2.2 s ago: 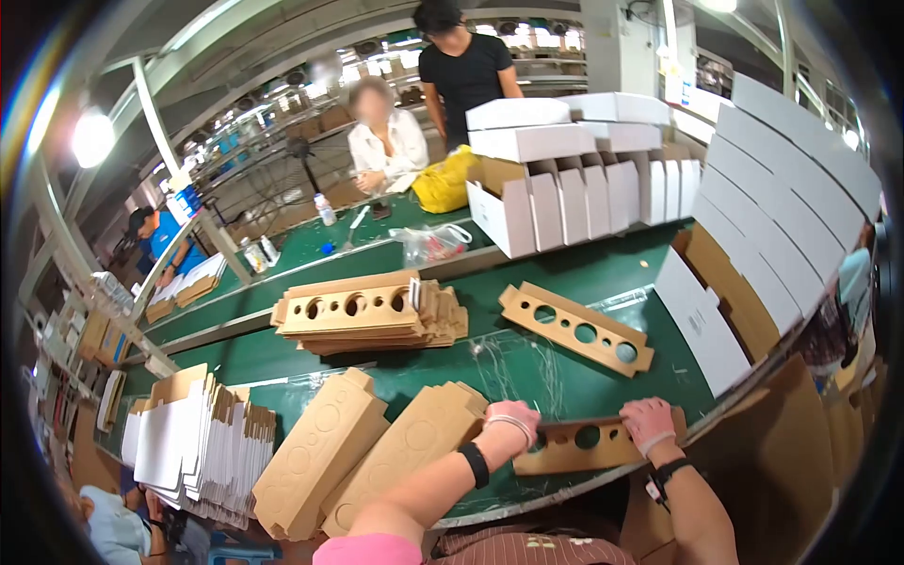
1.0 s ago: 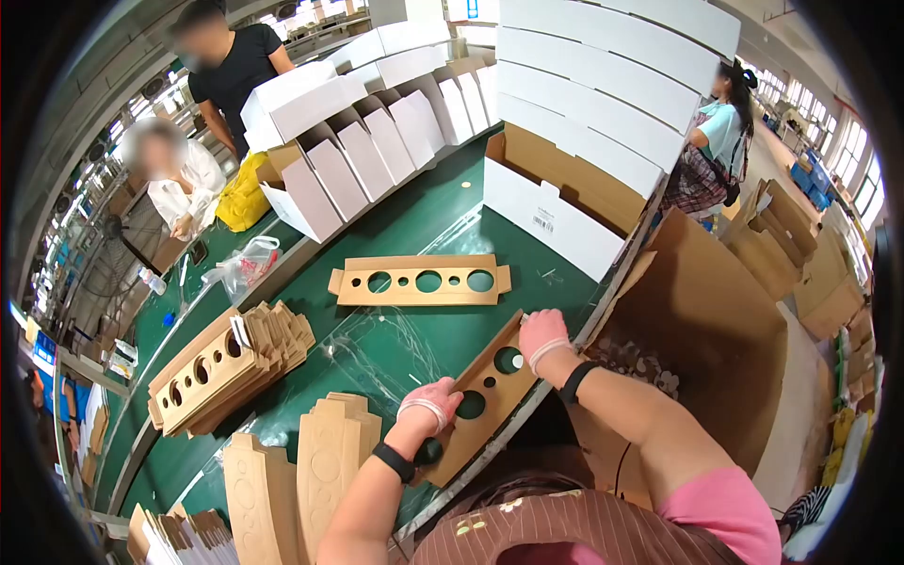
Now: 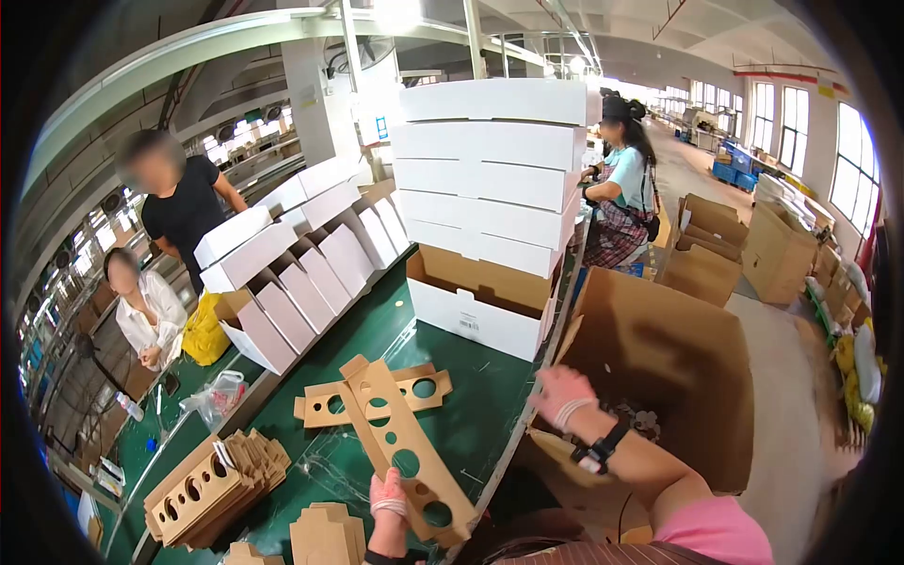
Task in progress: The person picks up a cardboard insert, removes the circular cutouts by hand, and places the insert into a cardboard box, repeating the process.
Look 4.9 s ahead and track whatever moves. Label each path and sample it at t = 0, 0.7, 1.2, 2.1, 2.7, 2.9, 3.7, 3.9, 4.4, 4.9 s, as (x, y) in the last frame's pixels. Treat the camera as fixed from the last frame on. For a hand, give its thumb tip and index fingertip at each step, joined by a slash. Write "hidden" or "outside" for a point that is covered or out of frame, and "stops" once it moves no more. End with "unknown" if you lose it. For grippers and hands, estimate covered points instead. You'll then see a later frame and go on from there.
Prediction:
brown die-cut cardboard insert: (405, 449) (450, 479) (441, 472) (449, 474) (453, 468) (450, 463) (451, 455) (451, 449) (454, 415) (624, 402)
left hand: (393, 469)/(393, 465) (405, 488)/(399, 482) (408, 487)/(394, 469) (449, 489)/(429, 461) (437, 482)/(422, 458) (418, 473)/(414, 464) (425, 469)/(425, 458) (420, 465)/(420, 454) (427, 438)/(427, 425) (606, 416)/(600, 409)
right hand: (534, 401)/(540, 384) (474, 449)/(462, 449) (457, 441)/(450, 436) (457, 434)/(453, 415) (483, 408)/(483, 393) (505, 398)/(504, 391) (486, 345)/(477, 357) (482, 356)/(476, 359) (519, 345)/(495, 351) (632, 368)/(639, 362)

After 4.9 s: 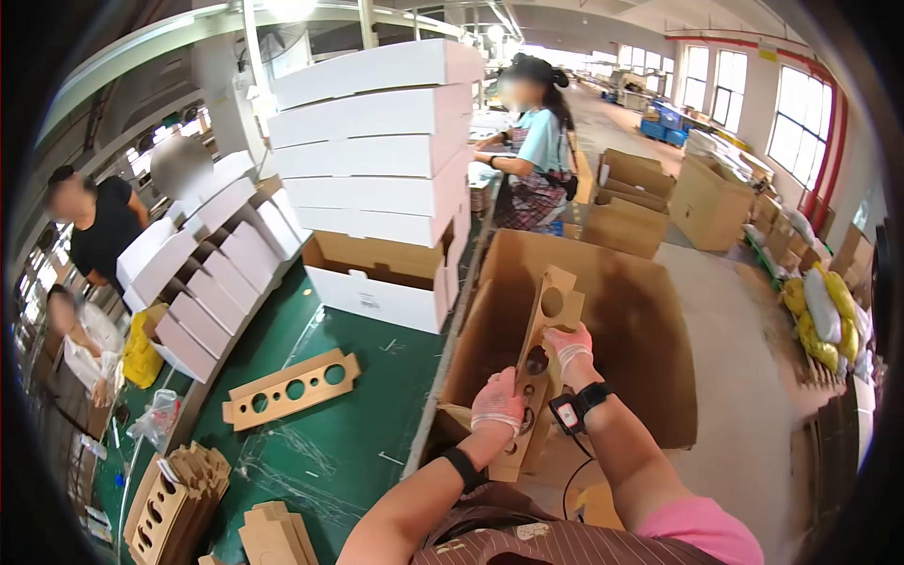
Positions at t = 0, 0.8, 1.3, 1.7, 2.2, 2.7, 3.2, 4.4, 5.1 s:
brown die-cut cardboard insert: (537, 367) (503, 384) (443, 388) (403, 434) (372, 437) (382, 441) (338, 400) (296, 383) (296, 383)
brown die-cut cardboard insert: (274, 541) (274, 541) (274, 541) (274, 541) (274, 541) (274, 541) (274, 541) outside (294, 506)
left hand: (517, 385)/(510, 377) (470, 434)/(471, 421) (381, 458)/(378, 444) (354, 467)/(353, 453) (314, 478)/(304, 464) (325, 489)/(322, 476) (297, 483)/(281, 482) outside (303, 549)/(250, 522)
right hand: (541, 331)/(550, 323) (537, 321)/(530, 319) (492, 312)/(492, 274) (388, 419)/(376, 409) (363, 410)/(362, 407) (378, 407)/(374, 404) (357, 364)/(353, 356) (287, 508)/(280, 496) (293, 438)/(277, 431)

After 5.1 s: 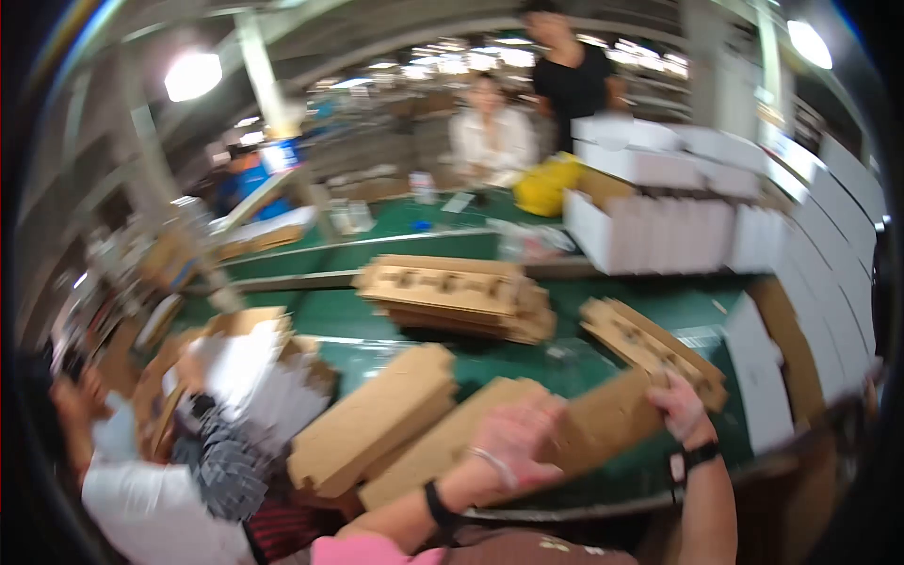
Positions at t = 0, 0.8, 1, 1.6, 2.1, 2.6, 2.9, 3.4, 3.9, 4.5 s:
brown die-cut cardboard insert: (582, 431) (682, 437) (693, 454) (781, 516) (790, 534) (779, 535) (785, 541) (768, 543) (764, 550) outside
left hand: (553, 463)/(556, 405) (593, 442)/(593, 423) (604, 457)/(605, 442) (714, 539)/(722, 535) (749, 552)/(752, 547) (741, 554)/(750, 544) outside/(749, 557) (741, 562)/(753, 553) (743, 560)/(755, 550) outside
right hand: (652, 401)/(646, 381) (734, 441)/(741, 424) (749, 459)/(763, 439) unknown

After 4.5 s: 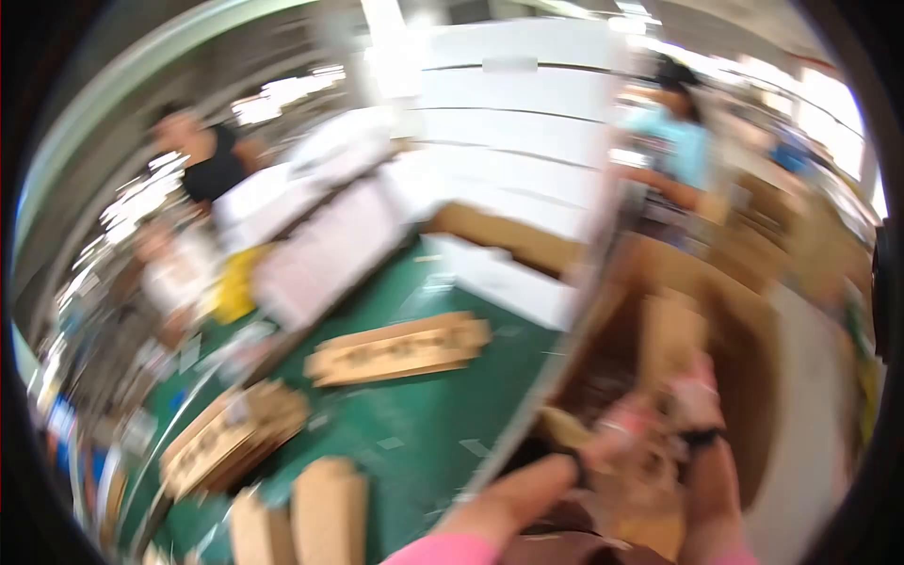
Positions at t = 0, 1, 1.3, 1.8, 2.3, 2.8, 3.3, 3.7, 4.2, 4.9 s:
brown die-cut cardboard insert: (664, 395) (644, 421) (645, 424) (668, 412) (665, 376) (479, 470) (447, 445) (440, 457) (438, 457) (449, 431)
left hand: (648, 419)/(657, 405) (643, 392)/(647, 381) (647, 390)/(651, 377) (652, 398)/(659, 382) (650, 385)/(659, 366) (493, 434)/(495, 420) (410, 468)/(407, 460) (444, 481)/(407, 454) (445, 481)/(408, 455) (390, 471)/(388, 474)
right hand: (670, 379)/(680, 354) (655, 372)/(674, 345) (665, 371)/(687, 345) (679, 350)/(682, 329) (700, 336)/(701, 314) (512, 407)/(509, 397) (461, 394)/(459, 388) (482, 418)/(462, 394) (451, 448)/(436, 415) (472, 393)/(467, 390)

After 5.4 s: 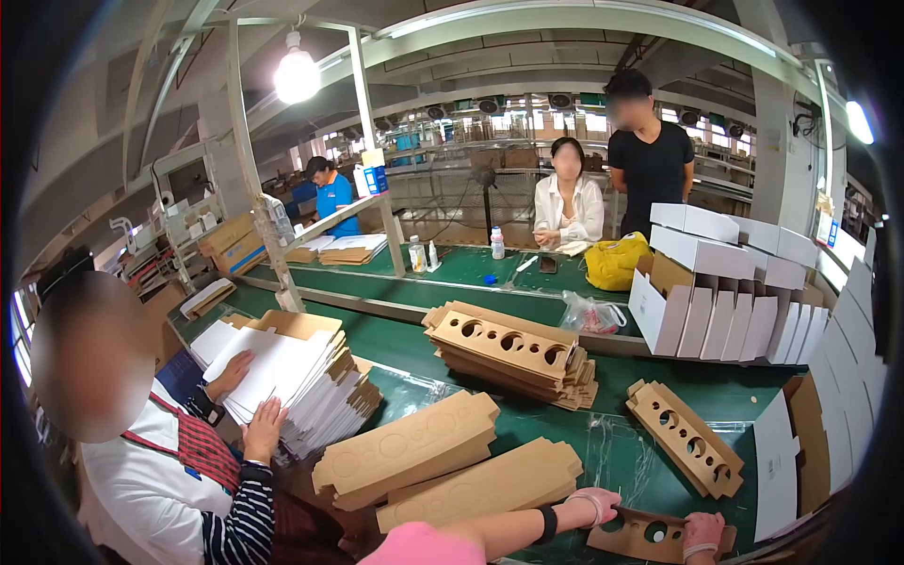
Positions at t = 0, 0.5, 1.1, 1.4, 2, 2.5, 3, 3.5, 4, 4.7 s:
brown die-cut cardboard insert: (655, 535) (652, 536) (677, 488) (699, 481) (725, 522) (653, 470) (648, 482) (701, 532) (668, 539) (652, 530)
left hand: (609, 513)/(612, 504) (617, 541)/(618, 534) (639, 505)/(639, 505) (673, 500)/(671, 504) (696, 536)/(695, 537) (632, 486)/(629, 494) (628, 495)/(624, 503) (663, 551)/(664, 549) (669, 487)/(666, 496) (602, 499)/(601, 484)
right hand: (689, 525)/(688, 523) (672, 528)/(682, 500) (741, 496)/(733, 494) (689, 519)/(677, 511) outside/(717, 564) (657, 541)/(663, 536) (676, 546)/(676, 542) (750, 540)/(757, 531) (688, 507)/(689, 500) (671, 526)/(670, 519)

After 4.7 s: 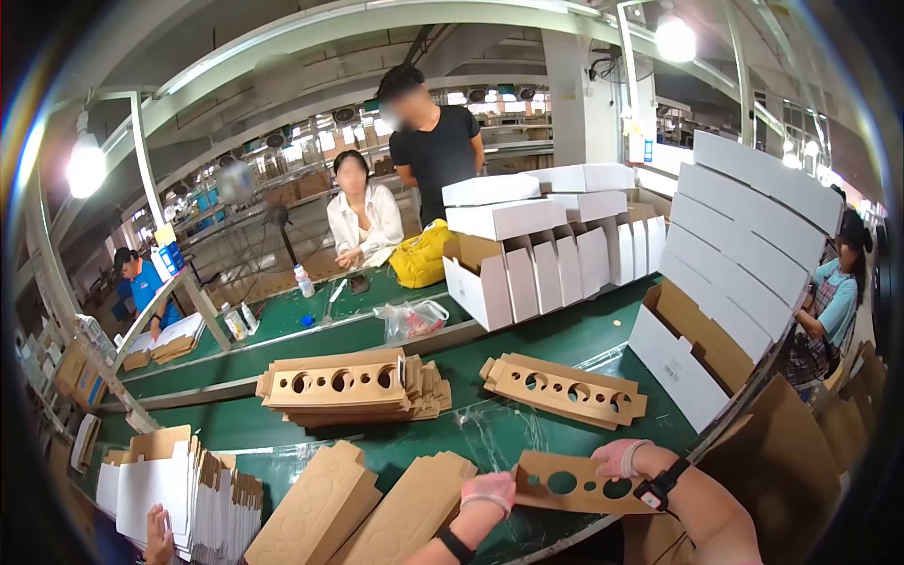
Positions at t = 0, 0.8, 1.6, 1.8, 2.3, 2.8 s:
brown die-cut cardboard insert: (582, 484) (575, 492) (572, 468) (574, 459) (577, 409) (581, 393)
left hand: (514, 484)/(503, 471) (532, 489)/(532, 483) (513, 472)/(488, 444) (506, 456)/(491, 443) (488, 468)/(464, 441) (435, 541)/(406, 497)
right hand: (598, 474)/(594, 467) (597, 474)/(589, 468) (612, 451)/(608, 447) (617, 441)/(613, 435) (614, 399)/(613, 395) (578, 434)/(576, 430)

